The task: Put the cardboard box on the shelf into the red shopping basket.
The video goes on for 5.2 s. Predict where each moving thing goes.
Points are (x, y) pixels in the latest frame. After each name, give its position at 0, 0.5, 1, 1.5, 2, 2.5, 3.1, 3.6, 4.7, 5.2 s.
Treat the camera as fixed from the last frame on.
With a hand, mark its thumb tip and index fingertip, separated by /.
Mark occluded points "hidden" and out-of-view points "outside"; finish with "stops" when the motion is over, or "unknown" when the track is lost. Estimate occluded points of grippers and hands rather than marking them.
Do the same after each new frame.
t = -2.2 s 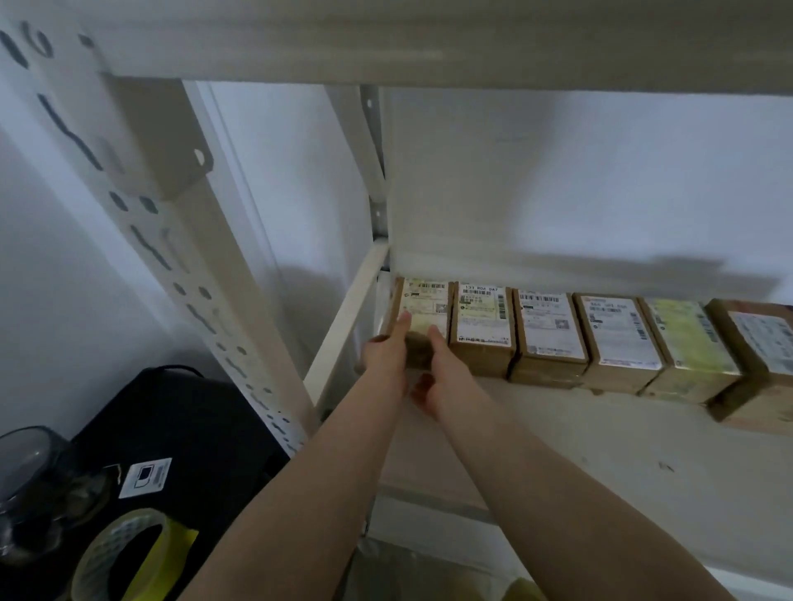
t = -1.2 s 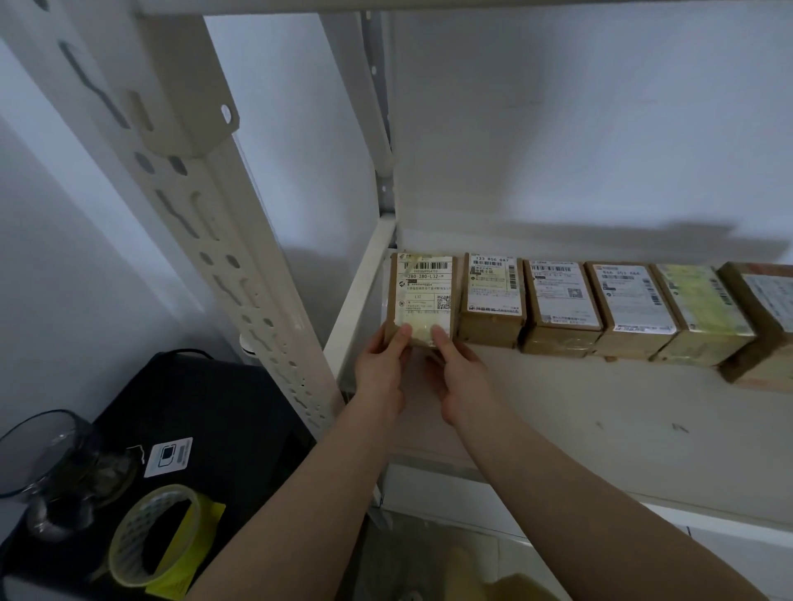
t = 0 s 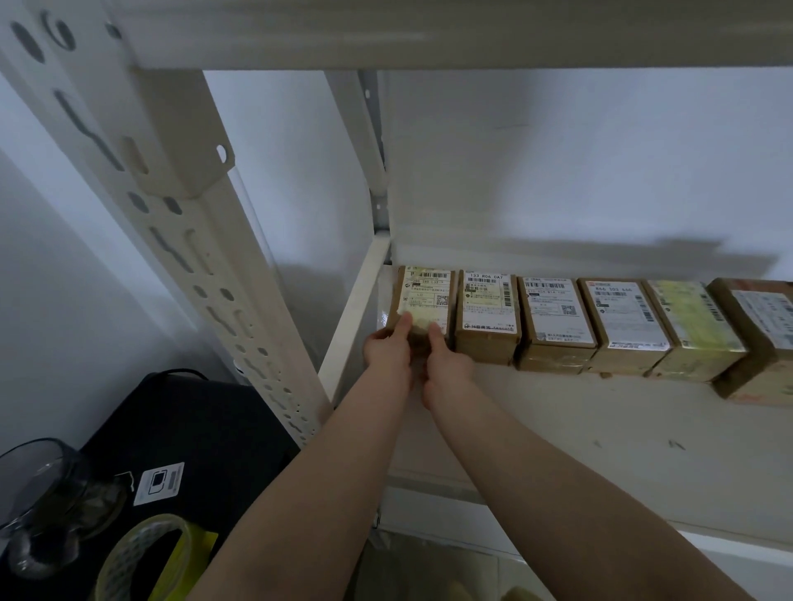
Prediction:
left hand: (413, 317)/(404, 328) (423, 309)/(410, 328) (451, 315)/(434, 354) (487, 306)/(478, 345) (487, 349)/(477, 351) (486, 357)/(474, 352) (492, 348)/(469, 346) (491, 348)/(471, 346) (483, 326)/(471, 338) (450, 305)/(449, 332)
right hand: (428, 324)/(425, 343) (433, 317)/(431, 342) (490, 318)/(481, 354) (497, 321)/(492, 355) (486, 336)/(475, 356) (494, 351)/(494, 360) (503, 344)/(498, 354) (502, 344)/(499, 354) (487, 329)/(485, 355) (487, 320)/(483, 352)

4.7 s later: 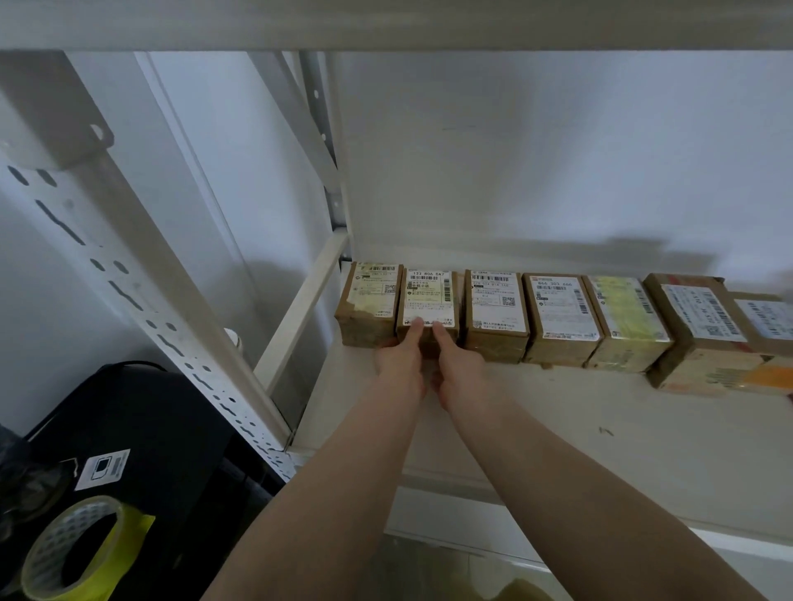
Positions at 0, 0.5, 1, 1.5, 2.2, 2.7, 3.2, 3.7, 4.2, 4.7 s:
small cardboard box with white QR label: (497, 313) (497, 313) (497, 313) (494, 307) (498, 314) (500, 315) (498, 316) (510, 328) (666, 484) outside
left hand: (426, 317)/(419, 331) (394, 297)/(399, 325) (405, 308)/(409, 336) (489, 304)/(487, 344) (488, 343)/(483, 351) (488, 346)/(478, 348) (488, 351)/(480, 353) (492, 370)/(481, 371) (650, 519)/(595, 479) outside
right hand: (429, 321)/(431, 347) (430, 312)/(430, 344) (440, 318)/(434, 354) (499, 308)/(497, 354) (496, 348)/(519, 357) (507, 346)/(518, 345) (508, 348)/(525, 350) (527, 361)/(538, 370) (684, 553)/(661, 524) outside

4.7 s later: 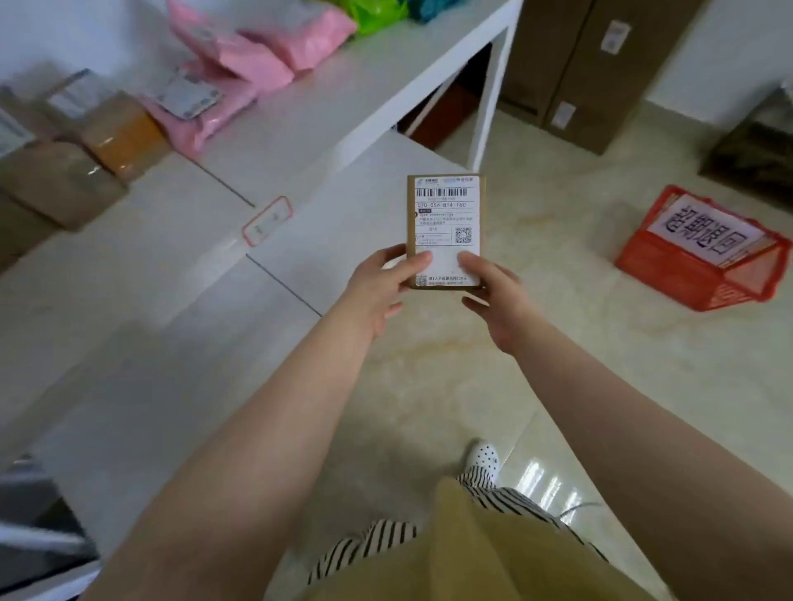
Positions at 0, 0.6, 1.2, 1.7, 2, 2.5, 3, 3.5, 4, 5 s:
small cardboard box with white QR label: (446, 232) (696, 151) outside outside (728, 202) (666, 237) (659, 241) (687, 217) hidden hidden
left hand: (433, 253)/(416, 248) (684, 156)/(658, 163) outside outside (720, 205)/(714, 209) (658, 237)/(648, 242) (653, 243)/(640, 250) (681, 220)/(670, 230) (721, 101)/(710, 98) (316, 199)/(308, 208)
right hand: (460, 257)/(457, 263) (697, 173)/(689, 184) outside outside (732, 207)/(728, 215) (667, 243)/(663, 245) (662, 247)/(663, 250) (689, 221)/(684, 230) (762, 79)/(751, 78) (339, 150)/(328, 181)

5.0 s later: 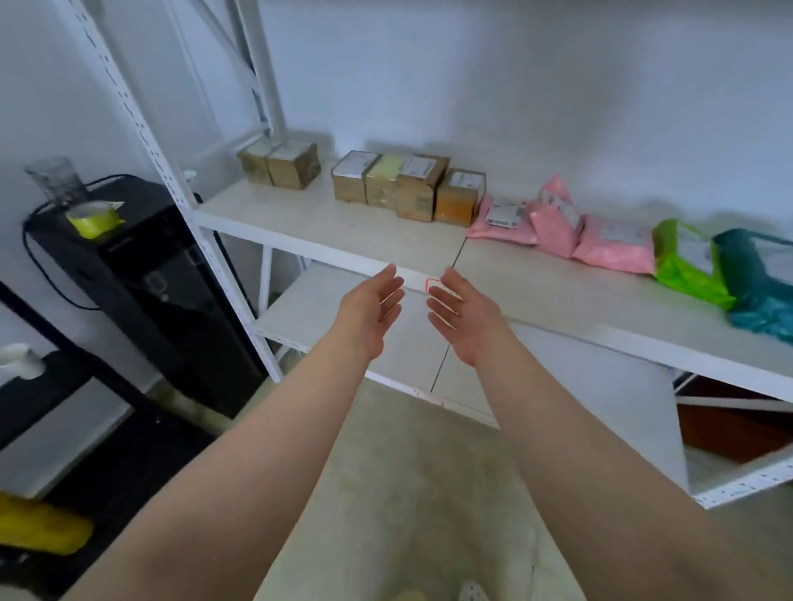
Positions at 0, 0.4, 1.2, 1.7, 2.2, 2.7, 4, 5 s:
small cardboard box with white and red label: (354, 175) (354, 175) (354, 175) (355, 171) (323, 152) (322, 156) (321, 154) (317, 160)
left hand: (398, 270)/(401, 273) (341, 211)/(343, 219) (324, 153)/(322, 172) (338, 164)/(342, 177) (305, 157)/(310, 162) (306, 154)/(313, 173) (309, 161)/(311, 174) (310, 158)/(315, 182)
right hand: (440, 270)/(434, 281) (366, 208)/(369, 225) (337, 159)/(346, 182) (345, 168)/(349, 183) (317, 156)/(322, 166) (313, 160)/(313, 167) (318, 163)/(319, 171) (318, 158)/(322, 175)

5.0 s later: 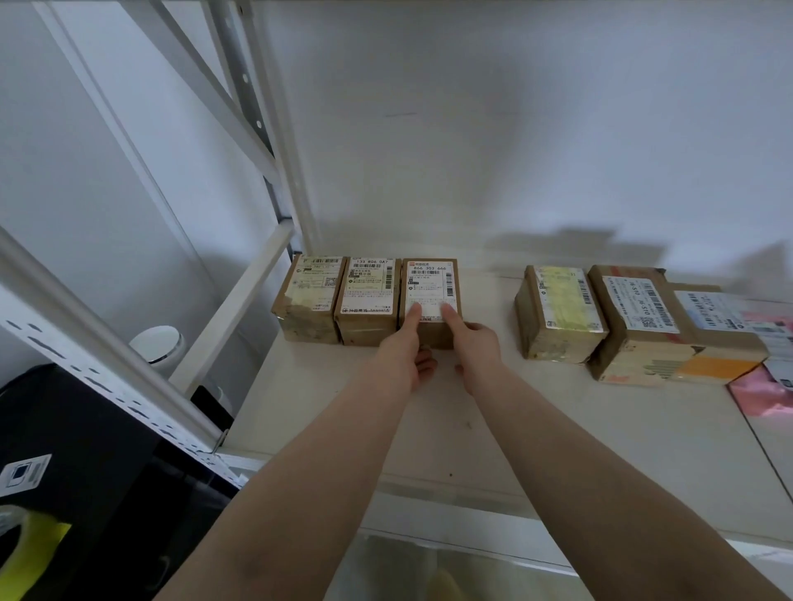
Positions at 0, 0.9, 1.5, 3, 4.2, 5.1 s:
small cardboard box with yellow tape: (561, 311) (561, 306) (546, 298) (530, 282) (490, 298) (488, 300)
left hand: (425, 303)/(432, 336) (580, 292)/(536, 332) (541, 318)/(539, 322) (525, 326)/(519, 310) (484, 313)/(483, 336) (519, 310)/(515, 348)
right hand: (444, 304)/(444, 323) (571, 318)/(559, 343) (563, 315)/(553, 334) (547, 326)/(537, 319) (521, 294)/(504, 322) (544, 311)/(534, 345)

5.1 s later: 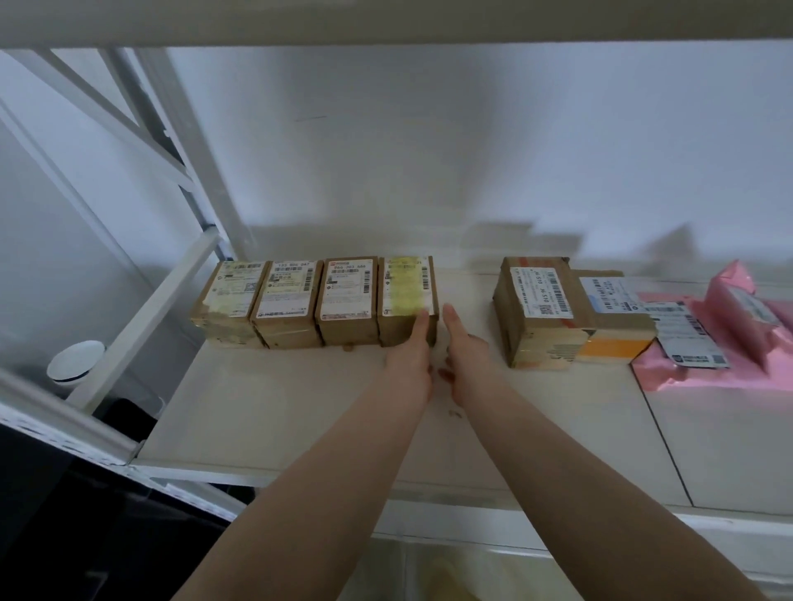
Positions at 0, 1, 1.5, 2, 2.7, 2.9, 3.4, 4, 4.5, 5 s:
larger cardboard box with red tape: (541, 309) (529, 296) (541, 338) (668, 550) outside hidden hidden hidden hidden outside
left hand: (428, 305)/(433, 341) (533, 321)/(533, 335) (525, 349)/(501, 335) (631, 572)/(612, 521) outside unknown
right hand: (448, 305)/(443, 338) (534, 316)/(525, 322) (595, 362)/(576, 353) outside/(727, 579) unknown

